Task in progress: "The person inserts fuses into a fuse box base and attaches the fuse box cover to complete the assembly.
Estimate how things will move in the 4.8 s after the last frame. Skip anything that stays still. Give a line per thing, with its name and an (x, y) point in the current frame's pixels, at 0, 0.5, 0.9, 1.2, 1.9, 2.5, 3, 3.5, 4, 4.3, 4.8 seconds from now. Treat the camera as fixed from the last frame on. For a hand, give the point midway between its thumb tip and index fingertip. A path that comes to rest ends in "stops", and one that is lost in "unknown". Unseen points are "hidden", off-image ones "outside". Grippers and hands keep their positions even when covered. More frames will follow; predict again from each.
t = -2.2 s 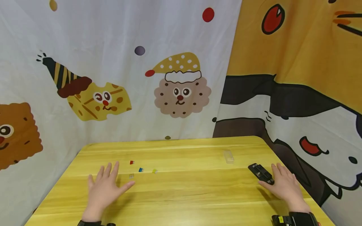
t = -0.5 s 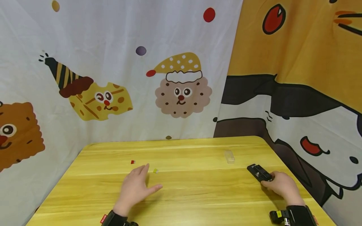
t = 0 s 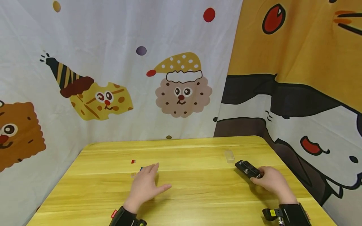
black fuse box base: (249, 169) (228, 168) (212, 171) (203, 174) (190, 176) (187, 178) stops
left hand: (166, 175) (173, 174) (178, 173) (181, 175) (183, 178) (180, 181) (180, 182) (180, 181) (180, 181) (178, 177) (164, 174)
right hand: (256, 178) (236, 175) (220, 176) (212, 177) (198, 179) stops

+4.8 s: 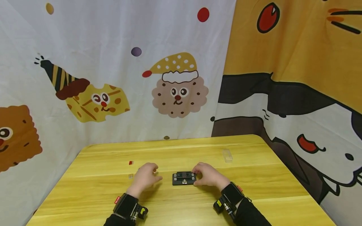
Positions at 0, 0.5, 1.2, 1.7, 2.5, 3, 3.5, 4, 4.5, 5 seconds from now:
small gray fuse: (131, 176) hidden hidden hidden (131, 174) (131, 175) (138, 174) (149, 171) (161, 170) (172, 171)
left hand: (161, 175) (144, 170) (133, 172) (132, 174) (131, 176) (130, 177) (136, 174) (149, 171) (161, 170) (172, 172)

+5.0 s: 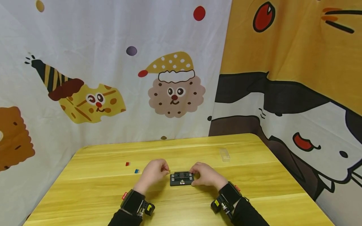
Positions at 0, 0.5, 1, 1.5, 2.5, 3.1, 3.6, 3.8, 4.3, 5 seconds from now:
small gray fuse: (170, 172) (179, 172) (185, 173) stops
left hand: (169, 172) (180, 172) (185, 173) (187, 172) (187, 173) (188, 174) (188, 174) (188, 174) (189, 174) (182, 171)

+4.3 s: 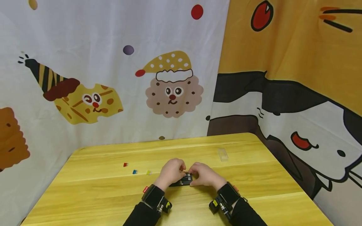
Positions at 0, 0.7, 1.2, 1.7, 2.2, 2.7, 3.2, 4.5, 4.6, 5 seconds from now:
left hand: (187, 174) (180, 171) (168, 168) (151, 165) (138, 161) (131, 159) (126, 160) (125, 167) stops

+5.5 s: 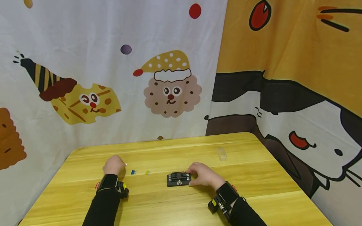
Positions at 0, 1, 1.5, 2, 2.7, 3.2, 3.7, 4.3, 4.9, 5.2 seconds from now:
small red fuse: (125, 164) (125, 162) (124, 159) (127, 158) (138, 158) (152, 160) (164, 165) (175, 170) (183, 173) (184, 174)
left hand: (124, 167) (124, 166) (126, 163) (129, 161) (141, 160) (155, 162) (166, 167) (177, 172) (185, 175) (185, 176)

